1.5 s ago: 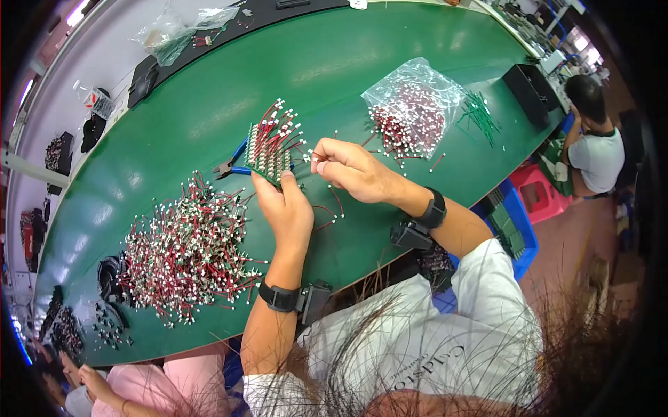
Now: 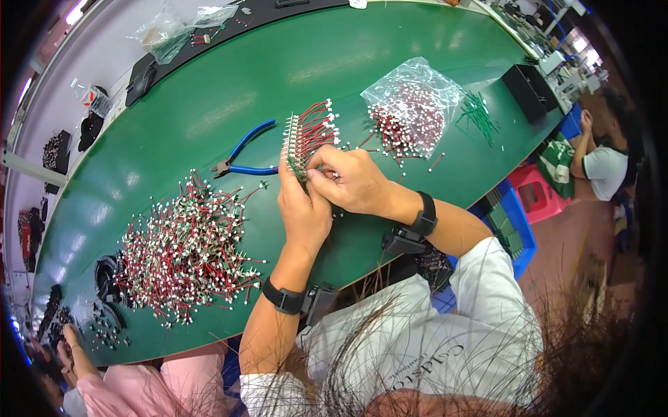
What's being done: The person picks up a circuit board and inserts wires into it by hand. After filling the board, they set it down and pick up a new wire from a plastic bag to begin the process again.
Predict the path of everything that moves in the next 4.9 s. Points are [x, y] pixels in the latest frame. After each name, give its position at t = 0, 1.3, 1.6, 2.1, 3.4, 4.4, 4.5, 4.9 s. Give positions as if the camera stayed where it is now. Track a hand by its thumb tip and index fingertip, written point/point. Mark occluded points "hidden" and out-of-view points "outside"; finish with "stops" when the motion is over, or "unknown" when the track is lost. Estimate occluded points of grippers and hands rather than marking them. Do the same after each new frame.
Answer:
green circuit board with red wires: [295, 149] [309, 138] [307, 137] [276, 141] [302, 155] [294, 155] [294, 153] [278, 164]
left hand: [314, 171]/[290, 146] [317, 170]/[289, 146] [310, 173]/[287, 141] [288, 162]/[268, 142] [320, 167]/[309, 155] [312, 161]/[301, 147] [312, 162]/[298, 145] [304, 167]/[297, 157]
right hand: [313, 174]/[315, 166] [311, 167]/[313, 165] [321, 161]/[325, 160] [329, 146]/[333, 155] [335, 144]/[329, 133] [334, 144]/[332, 139] [333, 145]/[330, 140] [323, 154]/[324, 149]

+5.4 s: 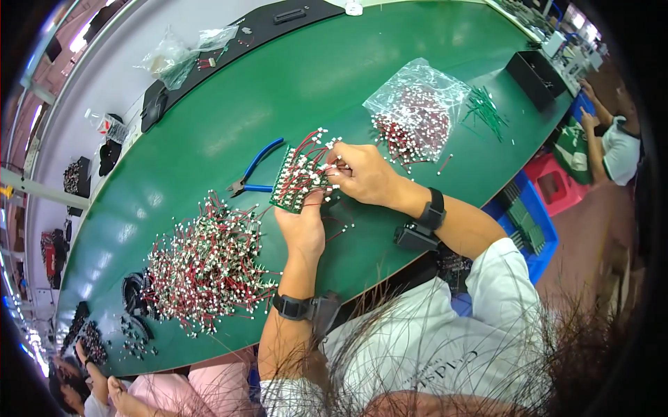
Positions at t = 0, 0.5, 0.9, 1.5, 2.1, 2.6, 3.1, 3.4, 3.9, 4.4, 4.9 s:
green circuit board with red wires: [294, 180] [300, 181] [300, 181] [277, 187] [298, 188] [304, 188] [302, 187] [270, 189] [272, 187] [280, 185] [294, 184]
left hand: [320, 184]/[311, 172] [324, 187]/[311, 172] [325, 185]/[313, 172] [300, 183]/[287, 176] [326, 189]/[313, 175] [325, 196]/[300, 171] [324, 190]/[300, 170] [299, 186]/[284, 177] [295, 183]/[280, 176] [304, 183]/[285, 176] [322, 185]/[297, 169]
right hand: [331, 172]/[332, 162] [331, 177]/[333, 167] [331, 171]/[334, 164] [337, 165]/[327, 158] [330, 179]/[335, 169] [332, 185]/[333, 171] [334, 175]/[331, 166] [335, 167]/[330, 157] [331, 169]/[317, 160] [327, 180]/[327, 176] [328, 179]/[327, 172]

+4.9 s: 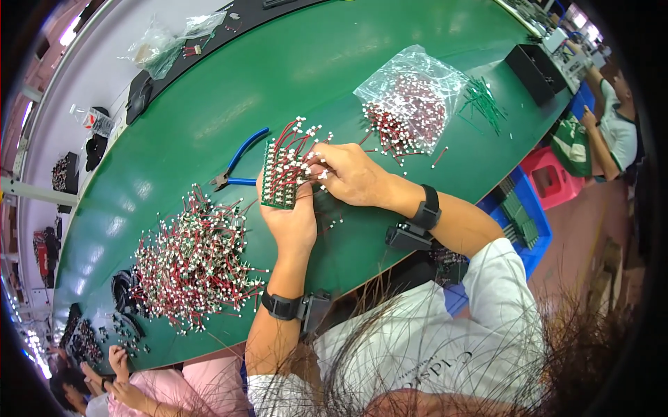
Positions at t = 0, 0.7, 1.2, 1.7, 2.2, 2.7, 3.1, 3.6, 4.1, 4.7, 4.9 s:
green circuit board with red wires: [280, 176] [292, 176] [292, 174] [293, 176] [288, 177] [290, 177] [294, 176] [254, 180] [258, 177] [271, 176] [278, 176]
left hand: [310, 177]/[283, 161] [314, 183]/[285, 156] [314, 183]/[287, 156] [312, 186]/[287, 157] [312, 184]/[284, 159] [314, 185]/[286, 159] [313, 186]/[288, 159] [280, 177]/[263, 168] [284, 175]/[266, 167] [299, 178]/[273, 163] [303, 181]/[276, 159]

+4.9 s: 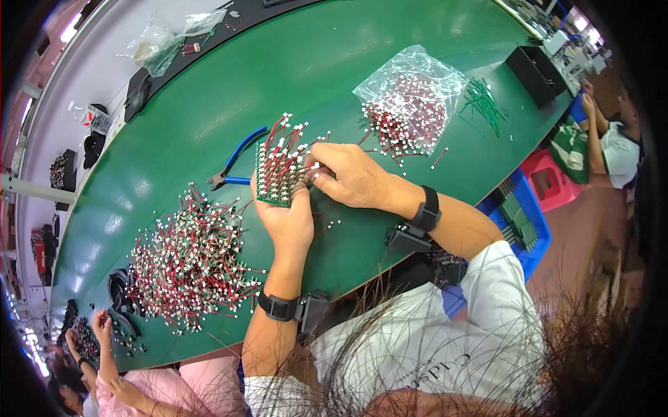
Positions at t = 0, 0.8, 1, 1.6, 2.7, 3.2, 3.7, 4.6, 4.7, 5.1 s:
green circuit board with red wires: [276, 175] [275, 174] [276, 175] [278, 175] [292, 174] [292, 172] [292, 171] [244, 180] stops
red wire with white connectors: [322, 232] [322, 232] [322, 232] [322, 232] [322, 232] [322, 232] [322, 232] [322, 232] [322, 232] [316, 210]
left hand: [301, 180]/[274, 158] [303, 182]/[278, 160] [303, 183]/[277, 160] [304, 181]/[278, 159] [314, 186]/[289, 155] [314, 184]/[288, 154] [310, 184]/[288, 154] [264, 176]/[252, 167] [265, 177]/[252, 167] [270, 176]/[255, 166]
right hand: [317, 174]/[315, 164] [314, 174]/[314, 169] [315, 174]/[312, 169] [318, 172]/[314, 166] [317, 176]/[315, 167] [318, 179]/[310, 165] [318, 175]/[309, 164] [339, 181]/[324, 176] [340, 201]/[323, 198] [310, 246]/[302, 238]

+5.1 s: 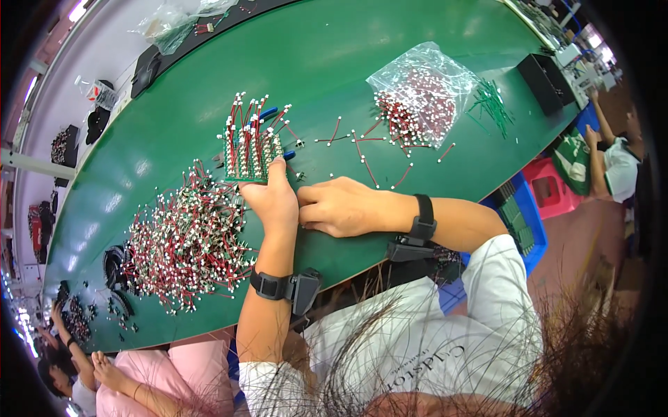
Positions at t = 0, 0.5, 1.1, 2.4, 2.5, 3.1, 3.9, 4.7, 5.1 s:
green circuit board with red wires: [252, 155] [260, 153] [284, 150] [299, 150] [299, 150] [261, 153] hidden [289, 154] [296, 154]
red wire with white connectors: [319, 193] [316, 160] [319, 142] hidden hidden hidden hidden hidden hidden
left hand: [277, 157]/[262, 146] [285, 157]/[266, 141] [311, 159]/[298, 141] [322, 166]/[321, 152] [321, 165]/[319, 150] [285, 156]/[280, 146] unknown
right hand: [312, 229]/[305, 221] [319, 169]/[319, 164] [321, 155]/[323, 148] [318, 155]/[328, 149] [318, 154]/[327, 148] [334, 183]/[341, 177] [320, 168]/[316, 164] [318, 158]/[316, 152] [320, 161]/[314, 152]

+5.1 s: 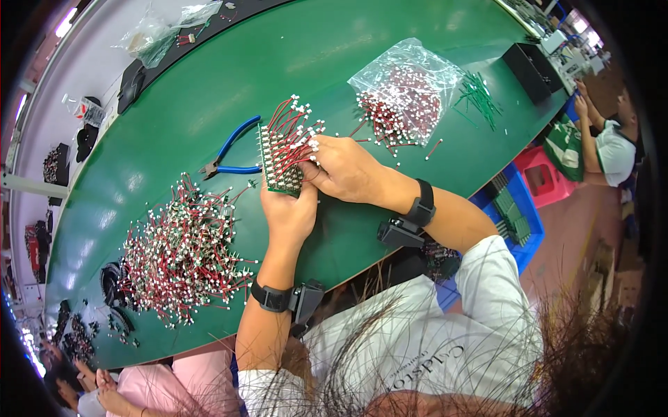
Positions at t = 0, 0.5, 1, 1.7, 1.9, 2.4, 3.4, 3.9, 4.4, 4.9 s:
green circuit board with red wires: [281, 162] [287, 159] [285, 157] [283, 157] [283, 157] [226, 167] [240, 164] [265, 155] [277, 154] [277, 152]
thin dark red wire with white connectors: hidden hidden hidden hidden hidden hidden [291, 174] [295, 152] hidden hidden
left hand: [308, 174]/[298, 151] [310, 177]/[298, 150] [307, 174]/[304, 158] [305, 173]/[306, 160] [303, 173]/[305, 160] [255, 165]/[248, 158] [267, 163]/[249, 151] [297, 161]/[284, 145] [308, 167]/[298, 149] [302, 185]/[289, 147]
right hand: [305, 167]/[298, 158] [303, 168]/[305, 164] [304, 167]/[300, 162] [309, 167]/[299, 161] [305, 168]/[302, 164] [299, 210]/[298, 192] [298, 172]/[298, 164] [299, 165]/[301, 158] [300, 168]/[294, 159] [300, 169]/[302, 163]

